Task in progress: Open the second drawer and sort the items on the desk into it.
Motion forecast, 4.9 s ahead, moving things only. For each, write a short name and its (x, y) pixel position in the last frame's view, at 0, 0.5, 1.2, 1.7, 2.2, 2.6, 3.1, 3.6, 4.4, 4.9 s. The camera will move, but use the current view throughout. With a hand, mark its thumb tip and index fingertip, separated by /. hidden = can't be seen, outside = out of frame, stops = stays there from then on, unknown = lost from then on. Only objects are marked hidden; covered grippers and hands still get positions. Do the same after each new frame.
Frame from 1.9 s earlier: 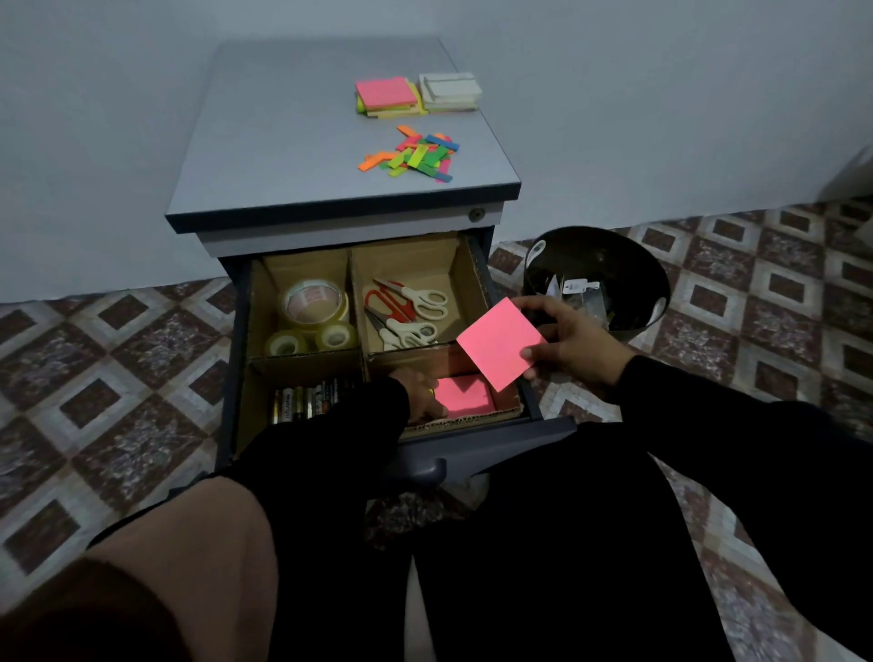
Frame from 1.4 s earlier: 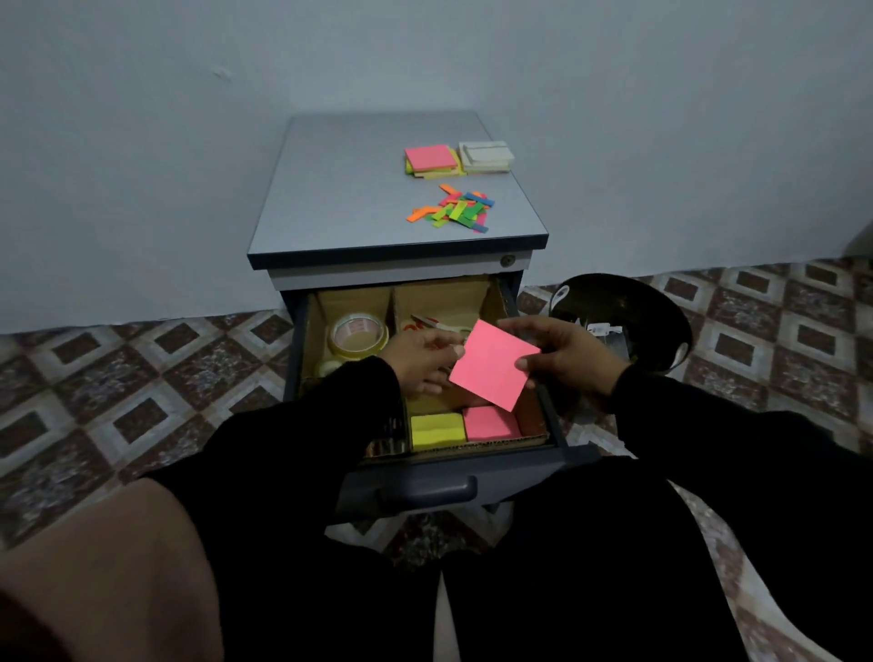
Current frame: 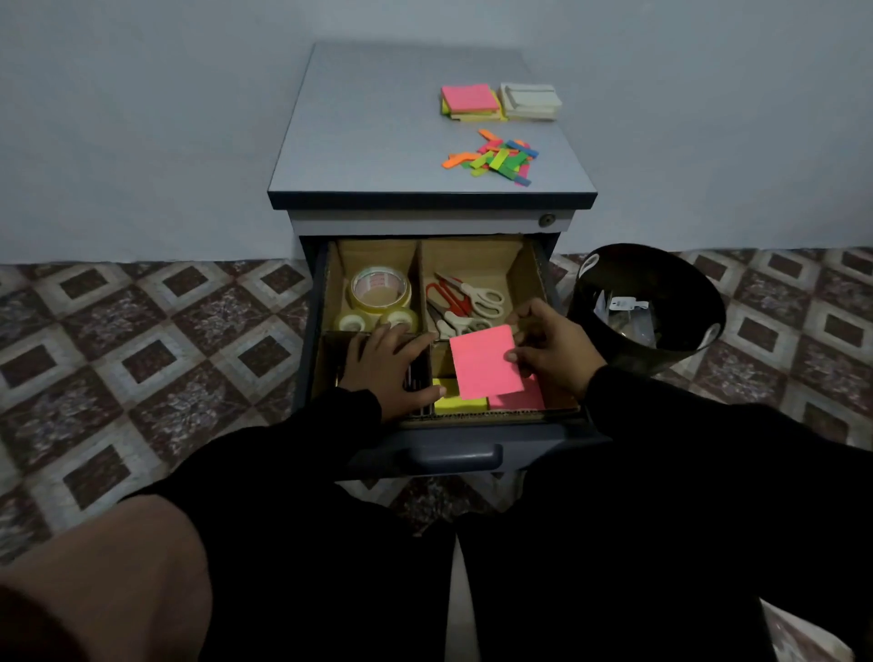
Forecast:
pink sticky note pad: (486, 362) (467, 387) (461, 389) (458, 394) stops
left hand: (441, 387)/(432, 328) (435, 390)/(431, 335) (436, 390)/(431, 334) (436, 388)/(431, 333) (436, 390)/(431, 334) (435, 389)/(430, 333) (450, 354)/(440, 313) (485, 168)/(470, 143) (466, 102)/(449, 81) (453, 111)/(444, 89)
right hand: (511, 356)/(510, 327) (494, 387)/(498, 371) (499, 394)/(490, 375) (502, 407)/(487, 388) (491, 394)/(465, 368) (478, 415)/(460, 373) (483, 365)/(481, 353) (519, 173)/(516, 144) (524, 106)/(547, 89) (538, 92)/(552, 68)

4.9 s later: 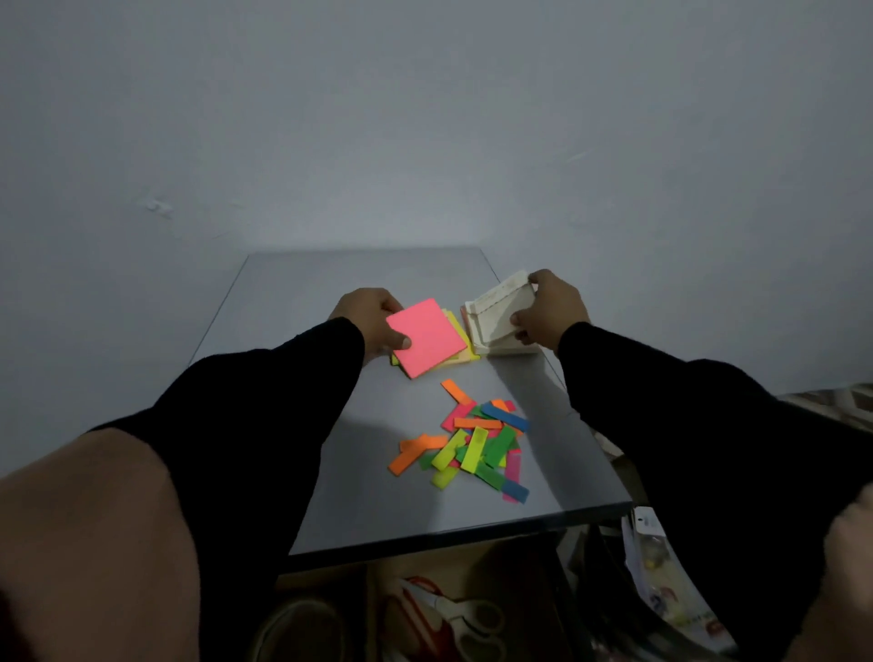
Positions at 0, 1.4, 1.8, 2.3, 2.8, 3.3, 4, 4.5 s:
pink sticky note pad: (426, 337) outside outside outside outside outside outside outside
small white notepad: (501, 310) outside outside outside outside outside outside outside
left hand: (407, 347)/(396, 317) outside outside outside outside outside outside outside
right hand: (513, 319)/(527, 288) outside outside outside outside outside outside outside

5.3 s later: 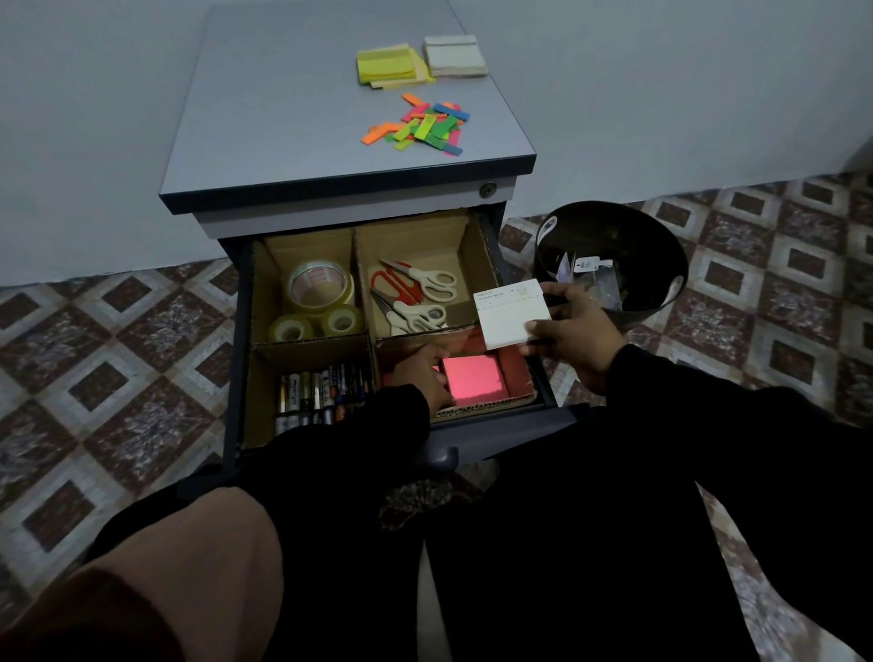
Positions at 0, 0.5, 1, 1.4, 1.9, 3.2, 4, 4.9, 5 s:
small white notepad: (513, 314) (514, 319) (469, 324) (428, 369) (410, 386) stops
left hand: (447, 403)/(445, 362) (475, 407)/(455, 373) (392, 351)/(399, 328) (384, 387)/(368, 327) (386, 387)/(367, 329) (383, 391)/(368, 328) (385, 390)/(369, 329) (379, 212)/(369, 209) (378, 158)/(368, 151)
right hand: (526, 329)/(532, 293) (526, 333)/(532, 297) (487, 338)/(490, 295) (449, 381)/(449, 347) (439, 387)/(440, 361) (464, 403)/(444, 376) (440, 400)/(408, 368) (443, 207)/(430, 192) (440, 161)/(429, 148)

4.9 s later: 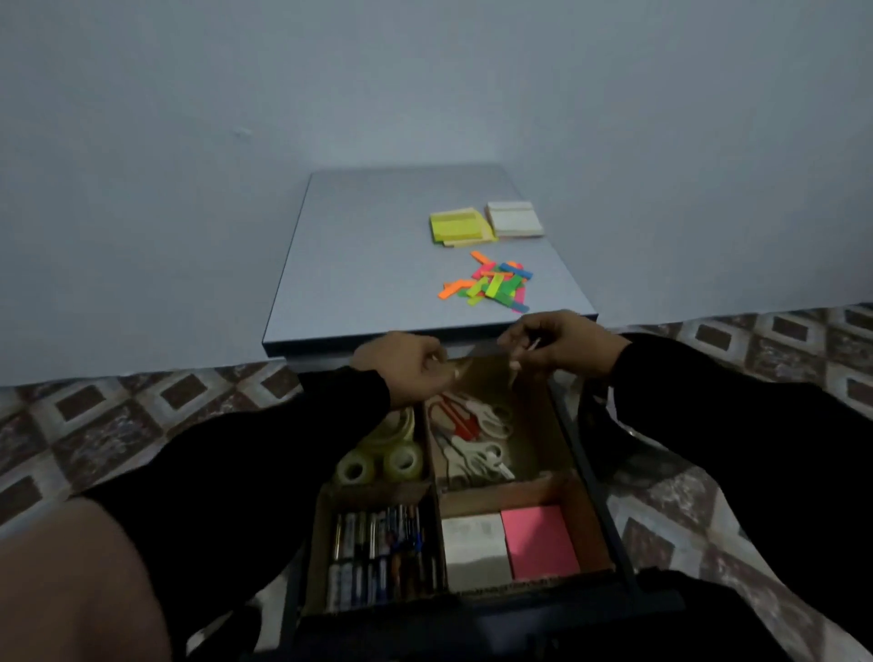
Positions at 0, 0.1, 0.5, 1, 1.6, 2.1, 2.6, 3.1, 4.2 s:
yellow sticky note pad: (456, 225) (456, 225) (456, 225) (459, 227) (452, 223) (450, 207) (489, 282) (484, 433) (546, 541)
larger white lined notepad: (514, 218) (514, 218) (514, 218) (512, 219) (508, 221) (514, 217) (583, 266) (567, 379) (592, 449)
left hand: (457, 367)/(444, 359) (458, 318)/(446, 307) (448, 229)/(436, 222) (459, 234)/(442, 205) (442, 240)/(440, 206) (440, 227)/(432, 190) (468, 301)/(461, 256) (457, 430)/(451, 378) (516, 552)/(520, 504)
right hand: (514, 363)/(502, 348) (513, 321)/(502, 310) (514, 227)/(506, 218) (505, 231)/(515, 193) (504, 240)/(515, 188) (541, 211)/(515, 193) (630, 251)/(619, 232) (594, 397)/(569, 367) (618, 483)/(601, 428)

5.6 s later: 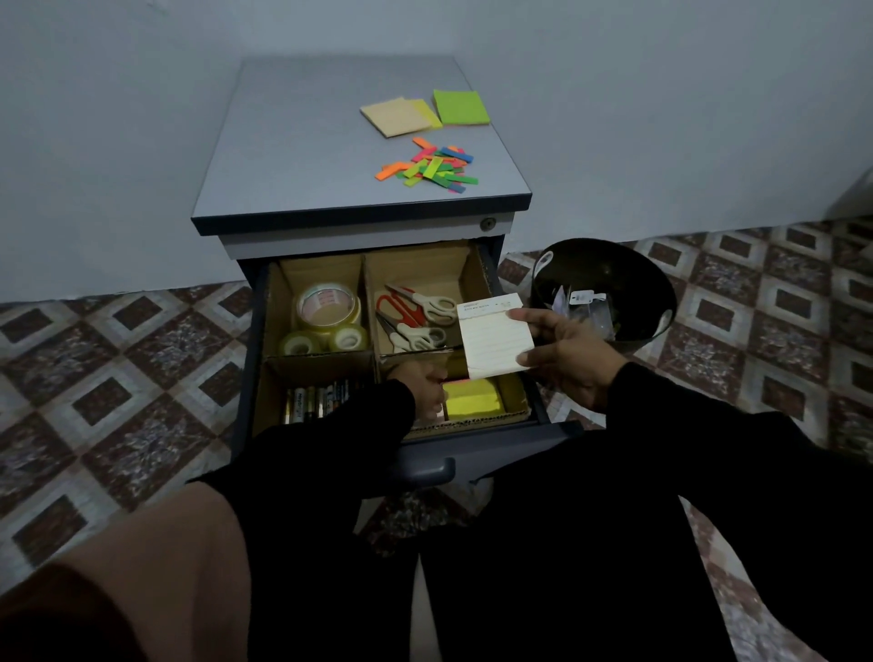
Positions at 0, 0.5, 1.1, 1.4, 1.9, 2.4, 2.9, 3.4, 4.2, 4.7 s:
larger white lined notepad: (495, 336) (447, 329) (401, 345) (408, 348) (436, 374) (424, 395) stops
left hand: (429, 377)/(445, 387) (417, 364)/(416, 313) (351, 326)/(378, 314) (358, 323)/(381, 310) (399, 409)/(377, 340) (386, 414)/(380, 349) (391, 412)/(379, 350) (387, 415)/(378, 351) (389, 412)/(381, 352) (370, 227)/(368, 227)
right hand: (520, 364)/(505, 318) (474, 353)/(491, 301) (447, 334)/(439, 298) (451, 342)/(439, 309) (475, 374)/(466, 345) (459, 396)/(446, 369) (463, 409)/(446, 372) (460, 418)/(455, 385) (466, 395)/(459, 380) (469, 238)/(465, 209)

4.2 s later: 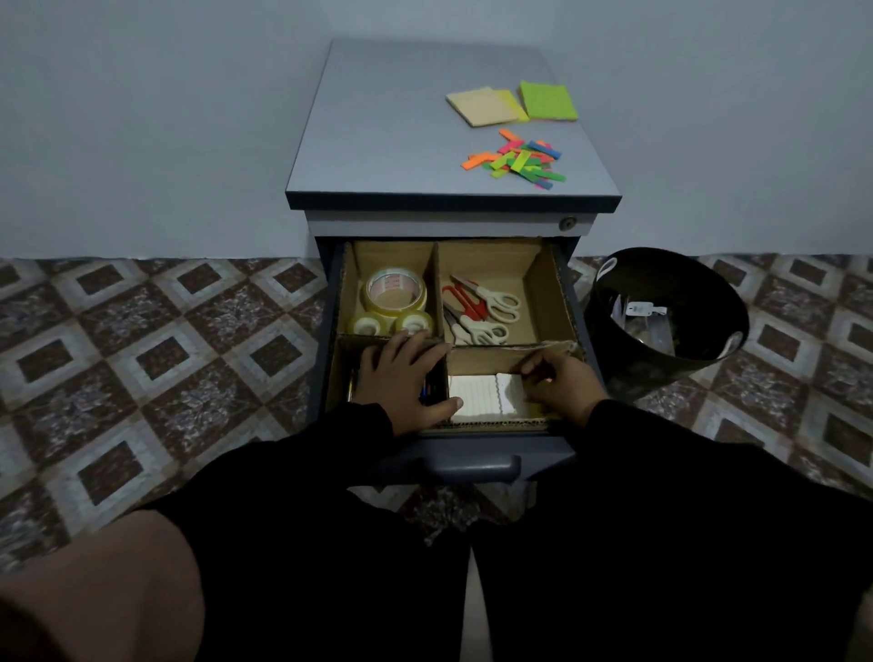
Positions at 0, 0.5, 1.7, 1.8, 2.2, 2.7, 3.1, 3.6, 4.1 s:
beige sticky note pad: (482, 106) (482, 106) (497, 112) (496, 113) (482, 114) (442, 111) (450, 93) (465, 232) (435, 326)
green sticky note pad: (548, 101) (548, 101) (548, 100) (550, 103) (564, 96) (546, 82) (554, 81) (589, 199) (545, 340)
left hand: (458, 401)/(450, 341) (459, 215)/(455, 215) (490, 127)/(514, 90) (492, 126)/(522, 94) (487, 126)/(497, 90) (451, 81)/(454, 72) (456, 64)/(460, 52) (441, 213)/(452, 189) (412, 312)/(415, 281)
right hand: (528, 393)/(525, 378) (554, 236)/(553, 205) (540, 115)/(575, 118) (541, 117)/(573, 118) (557, 117)/(589, 104) (560, 93)/(573, 69) (581, 52)/(579, 41) (617, 182)/(616, 142) (576, 334)/(572, 291)

